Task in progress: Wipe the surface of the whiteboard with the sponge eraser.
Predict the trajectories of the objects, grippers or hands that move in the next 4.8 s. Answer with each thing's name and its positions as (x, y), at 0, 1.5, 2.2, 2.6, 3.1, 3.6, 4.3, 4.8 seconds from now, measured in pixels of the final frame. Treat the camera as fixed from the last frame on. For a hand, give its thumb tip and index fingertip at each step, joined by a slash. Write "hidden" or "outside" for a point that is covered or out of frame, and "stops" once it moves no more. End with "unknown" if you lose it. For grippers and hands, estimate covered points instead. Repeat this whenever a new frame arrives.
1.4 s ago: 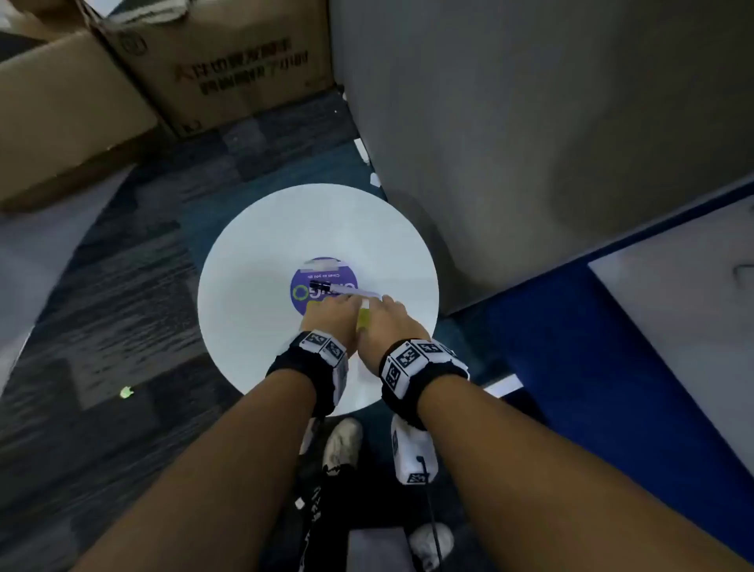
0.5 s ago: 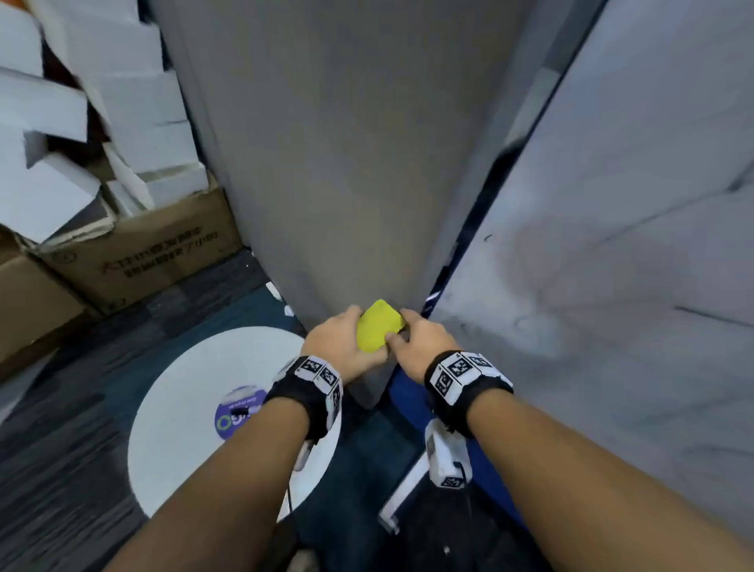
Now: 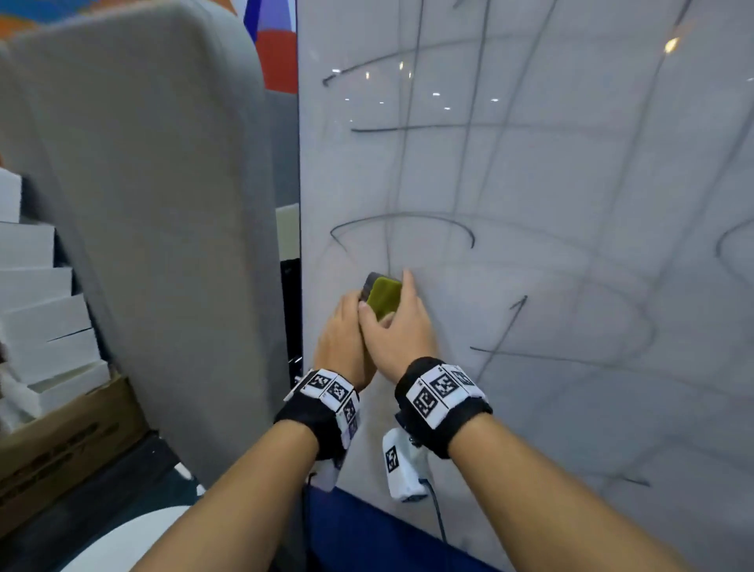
yellow-green sponge eraser: (382, 296) outside outside outside outside outside outside outside
left hand: (387, 319)/(366, 300) (332, 44)/(316, 67) outside outside (373, 11)/outside (359, 38)/outside (361, 37)/outside (364, 58)/outside
right hand: (360, 302)/(406, 266) outside outside outside outside outside outside outside

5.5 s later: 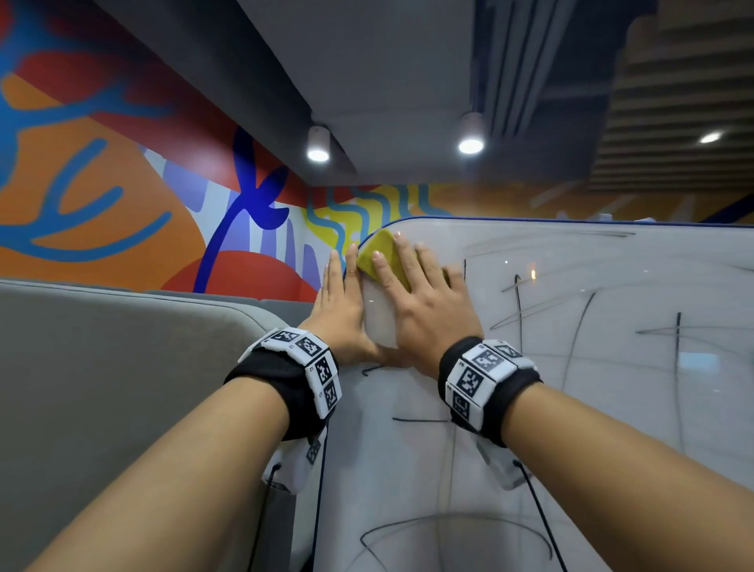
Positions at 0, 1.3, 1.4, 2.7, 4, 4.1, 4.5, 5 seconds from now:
yellow-green sponge eraser: (388, 259) (411, 251) (416, 246) (483, 254) (504, 247) (477, 267) (488, 265) (473, 292)
left hand: (413, 364)/(353, 245) (411, 361)/(347, 242) (412, 361)/(349, 243) (427, 297)/(426, 239) stops
right hand: (397, 317)/(385, 263) (422, 308)/(406, 257) (426, 302)/(409, 249) (497, 312)/(479, 253) (505, 313)/(495, 249) (492, 321)/(471, 275) (500, 326)/(484, 271) (487, 348)/(469, 297)

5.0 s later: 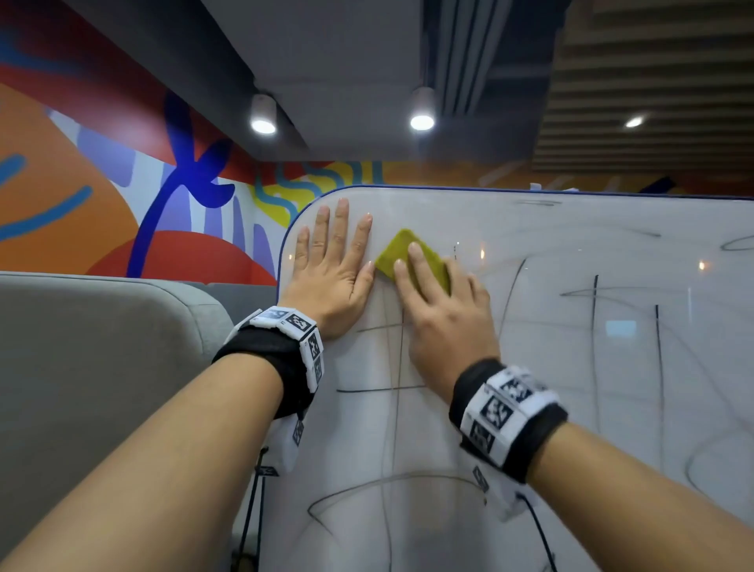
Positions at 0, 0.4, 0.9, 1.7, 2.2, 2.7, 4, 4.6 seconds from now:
yellow-green sponge eraser: (413, 262) (423, 236) (430, 255) (446, 241) (447, 248) (448, 253) (430, 251) (407, 257)
left hand: (371, 266)/(365, 214) (367, 265)/(365, 214) (363, 269)/(364, 215) (363, 272)/(363, 218) (364, 273)/(364, 220) (365, 275)/(363, 222) (365, 276)/(365, 225) (344, 279)/(349, 228)
right hand: (427, 317)/(410, 266) (434, 289)/(415, 241) (435, 296)/(403, 260) (464, 257)/(437, 226) (465, 266)/(439, 233) (459, 268)/(441, 235) (436, 274)/(424, 233) (411, 275)/(400, 238)

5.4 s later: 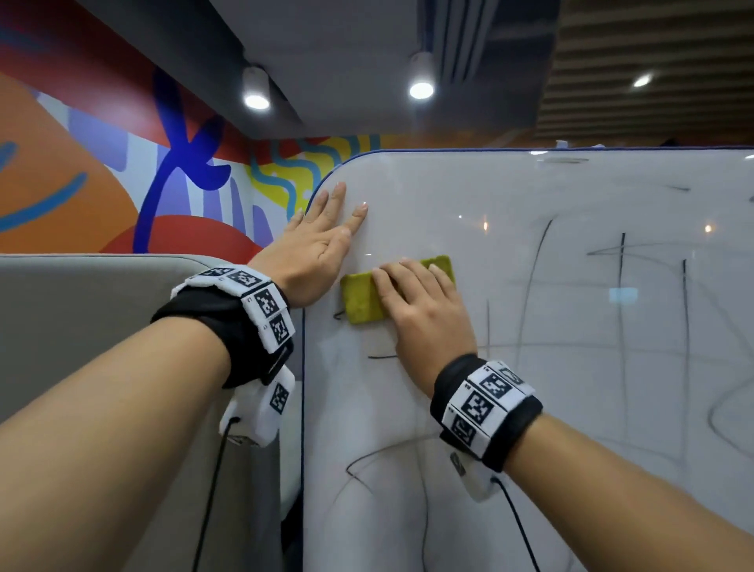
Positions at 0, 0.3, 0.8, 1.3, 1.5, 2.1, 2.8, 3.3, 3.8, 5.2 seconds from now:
yellow-green sponge eraser: (395, 289) (378, 284) (376, 304) (434, 286) (438, 343) (356, 388) (471, 288) (485, 274) (470, 284) (430, 476)
left hand: (347, 226)/(364, 199) (349, 234)/(358, 202) (356, 245)/(358, 208) (370, 263)/(361, 210) (374, 263)/(357, 212) (364, 267)/(359, 215) (389, 298)/(376, 250) (392, 305)/(374, 251) (399, 297)/(393, 237) (381, 369)/(376, 321)
right hand: (401, 303)/(382, 274) (371, 296)/(359, 270) (370, 319)/(358, 304) (462, 315)/(441, 265) (469, 370)/(438, 318) (388, 402)/(360, 365) (492, 320)/(470, 265) (510, 322)/(497, 254) (488, 319)/(470, 262) (461, 495)/(420, 450)

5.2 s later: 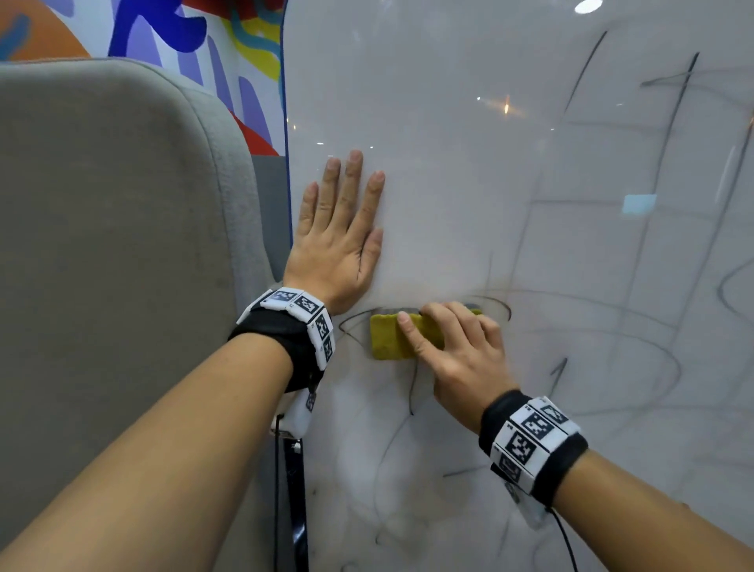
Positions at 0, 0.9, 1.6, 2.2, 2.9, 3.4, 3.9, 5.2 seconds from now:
yellow-green sponge eraser: (421, 333) (430, 299) (414, 364) (396, 352) (357, 365) (388, 380) (385, 384) (385, 427)
left hand: (375, 227)/(371, 172) (374, 237)/(367, 185) (360, 245)/(360, 193) (358, 256)/(360, 202) (362, 262)/(360, 207) (361, 269)/(357, 212) (368, 270)/(356, 216) (358, 335)/(344, 291)
right hand: (449, 350)/(412, 309) (452, 324)/(422, 276) (438, 378)/(401, 346) (406, 357)/(380, 348) (366, 380)/(356, 382) (413, 396)/(386, 395) (395, 398)/(382, 396) (394, 447)/(392, 445)

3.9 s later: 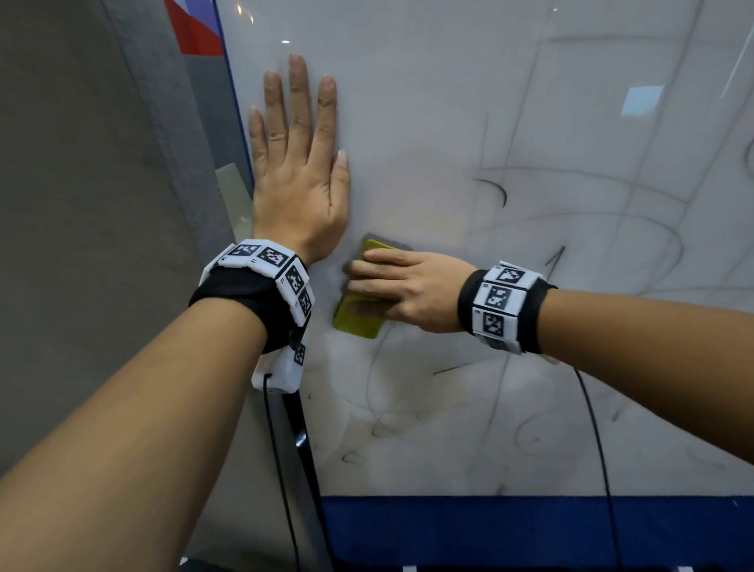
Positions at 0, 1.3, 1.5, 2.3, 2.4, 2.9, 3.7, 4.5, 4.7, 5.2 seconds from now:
yellow-green sponge eraser: (370, 287) (374, 331) (408, 336) (406, 365) (407, 365) (339, 396) (345, 413) (357, 431) (414, 432) (360, 453)
left hand: (340, 153)/(318, 78) (336, 236)/(315, 185) (336, 238)/(315, 188) (345, 270)/(317, 221) (349, 282)/(323, 238) (351, 288)/(327, 246) (351, 292)/(325, 251) (363, 334)/(342, 300) (362, 346)/(343, 314) (358, 377)/(344, 351)
right hand: (381, 299)/(368, 300) (383, 348)/(382, 348) (421, 354)/(418, 354) (416, 378)/(409, 374) (421, 377)/(412, 374) (347, 400)/(345, 401) (356, 431)/(347, 425) (361, 441)/(362, 437) (424, 442)/(411, 436) (363, 461)/(370, 456)

